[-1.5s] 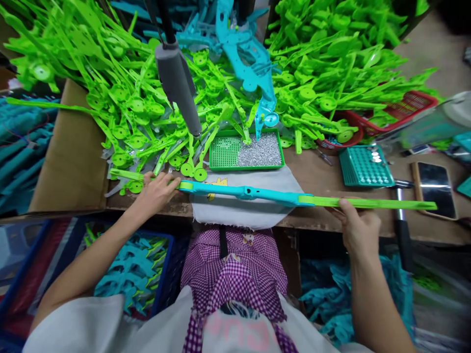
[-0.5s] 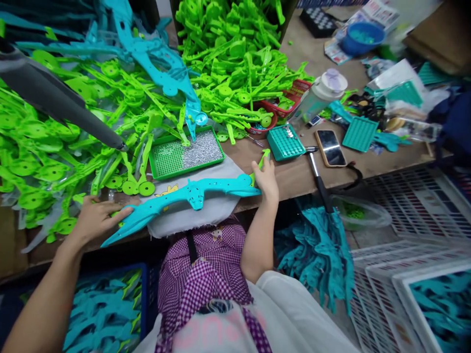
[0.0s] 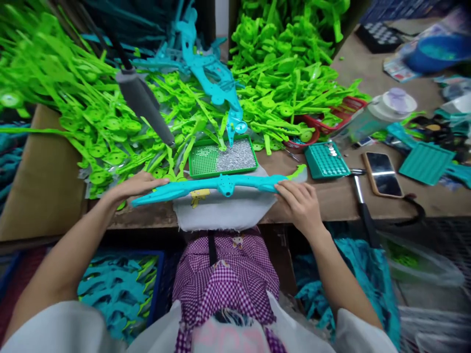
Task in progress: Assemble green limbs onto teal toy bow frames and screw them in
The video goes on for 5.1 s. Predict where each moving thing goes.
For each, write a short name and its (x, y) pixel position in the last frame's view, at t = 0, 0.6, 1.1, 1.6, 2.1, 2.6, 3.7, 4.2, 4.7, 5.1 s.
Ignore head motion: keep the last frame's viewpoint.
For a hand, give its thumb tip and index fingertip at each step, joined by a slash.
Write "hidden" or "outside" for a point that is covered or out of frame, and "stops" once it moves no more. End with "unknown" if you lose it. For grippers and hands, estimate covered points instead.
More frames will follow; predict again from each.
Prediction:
teal toy bow with green limbs: (226, 183) (222, 177) (220, 175) (221, 191) (222, 189) (223, 196) (222, 203) (218, 201) (222, 198) (223, 197)
left hand: (167, 183)/(144, 189) (162, 192)/(164, 182) (162, 184)/(161, 180) (207, 200)/(206, 192) (209, 199)/(207, 183) (205, 206)/(203, 199) stops
right hand: (276, 196)/(271, 188) (273, 178)/(270, 171) (274, 175)/(268, 170) (267, 208)/(261, 204) (271, 209)/(263, 205) (288, 158)/(285, 156) (183, 167)/(175, 177) (183, 171)/(185, 175) (202, 169)/(203, 170) (248, 187)/(247, 182)

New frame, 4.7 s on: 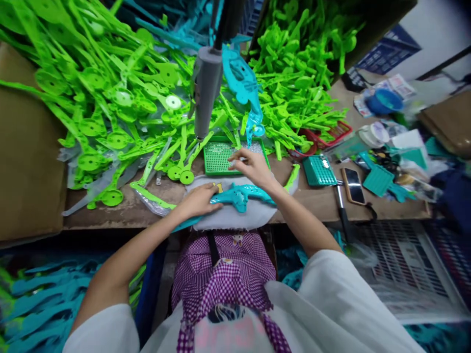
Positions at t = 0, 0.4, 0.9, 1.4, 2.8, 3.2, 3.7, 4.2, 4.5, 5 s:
teal toy bow with green limbs: (238, 196) (240, 195) (240, 194) (240, 194) (234, 201) (246, 202) (232, 193) (238, 198) (240, 192) (242, 189)
right hand: (231, 165)/(231, 166) (267, 188)/(264, 183) (262, 188)/(259, 184) (262, 187)/(258, 183) (318, 194)/(319, 200) (315, 195)/(319, 201) (308, 208)/(305, 213) (307, 203)/(296, 195) stops

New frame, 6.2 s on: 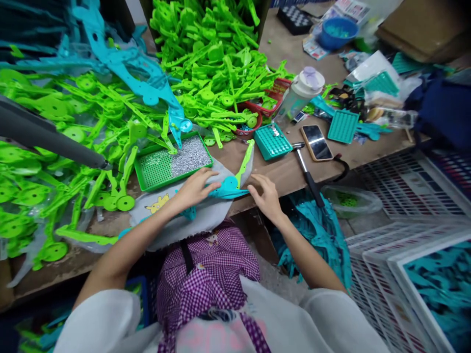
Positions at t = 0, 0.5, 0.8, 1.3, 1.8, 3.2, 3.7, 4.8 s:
left hand: (219, 184)/(219, 174) (183, 222)/(179, 195) (186, 221)/(185, 197) stops
right hand: (249, 186)/(248, 175) (246, 194)/(243, 192) (248, 194)/(245, 192) (250, 194)/(248, 192) (254, 187)/(252, 181) (214, 197)/(213, 184) (217, 199)/(216, 183) (228, 198)/(229, 180)

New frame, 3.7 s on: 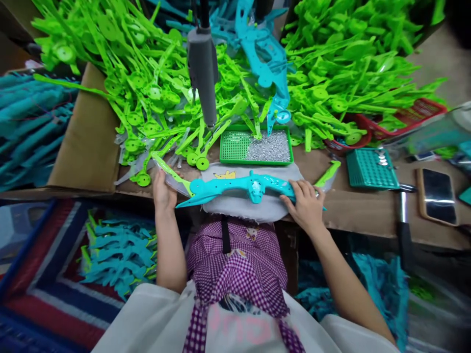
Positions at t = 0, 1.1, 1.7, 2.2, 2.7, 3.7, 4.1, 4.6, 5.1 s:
teal toy bow with green limbs: (255, 186) (255, 189) (254, 188) (258, 190) (257, 189) (256, 194) (253, 196) (251, 186) (254, 187)
left hand: (162, 165)/(171, 166) (157, 176)/(167, 165) (143, 175)/(158, 170) (123, 180)/(150, 187) (125, 174)/(150, 187) (143, 194)/(148, 201) (222, 200)/(221, 186) (223, 189)/(222, 181) (224, 190)/(221, 182)
right hand: (284, 195)/(288, 180) (299, 200)/(306, 183) (362, 168)/(357, 175) (387, 182)/(370, 189) (313, 208)/(314, 206) (282, 200)/(278, 191) (281, 202)/(278, 193) (324, 170)/(326, 154) (384, 184)/(367, 176)

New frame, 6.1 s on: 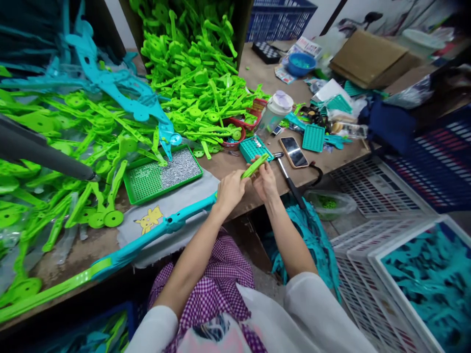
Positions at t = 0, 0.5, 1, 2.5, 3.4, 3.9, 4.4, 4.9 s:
teal toy bow with green limbs: (173, 222) (171, 219) (173, 220) (175, 213) (180, 208) (182, 209) (179, 213) (174, 213)
left hand: (246, 178)/(247, 174) (245, 179)/(246, 177) (242, 177)/(241, 184) (159, 230)/(163, 211) (165, 224)/(165, 204) (127, 261)/(92, 248) (110, 276)/(114, 272) (102, 274)/(112, 268)
right hand: (259, 164)/(252, 161) (260, 159)/(254, 159) (244, 160)/(244, 163) (253, 196)/(249, 193) (238, 205)/(234, 203) (179, 183)/(172, 172) (187, 226)/(177, 211) (185, 225)/(177, 210)

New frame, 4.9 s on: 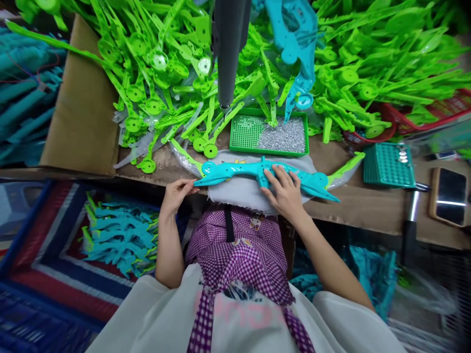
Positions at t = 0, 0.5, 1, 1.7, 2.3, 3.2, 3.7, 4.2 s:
teal toy bow with green limbs: (263, 172) (263, 171) (263, 170) (267, 174) (266, 174) (259, 182) (259, 177) (258, 173)
smartphone in tan case: (450, 196) (450, 196) (450, 196) (450, 196) (450, 196) (450, 196) (462, 180) outside
left hand: (195, 183)/(195, 183) (196, 182)/(193, 183) (221, 179)/(217, 165) (230, 169)/(233, 165) (242, 174)/(241, 166) (245, 187)/(240, 174) (243, 180)/(239, 171) (244, 176)/(239, 166)
right hand: (262, 187)/(263, 170) (262, 186)/(263, 170) (261, 187)/(262, 169) (292, 185)/(301, 165) (279, 180)/(276, 172) (361, 166)/(351, 160) (435, 184)/(465, 196) (449, 192)/outside

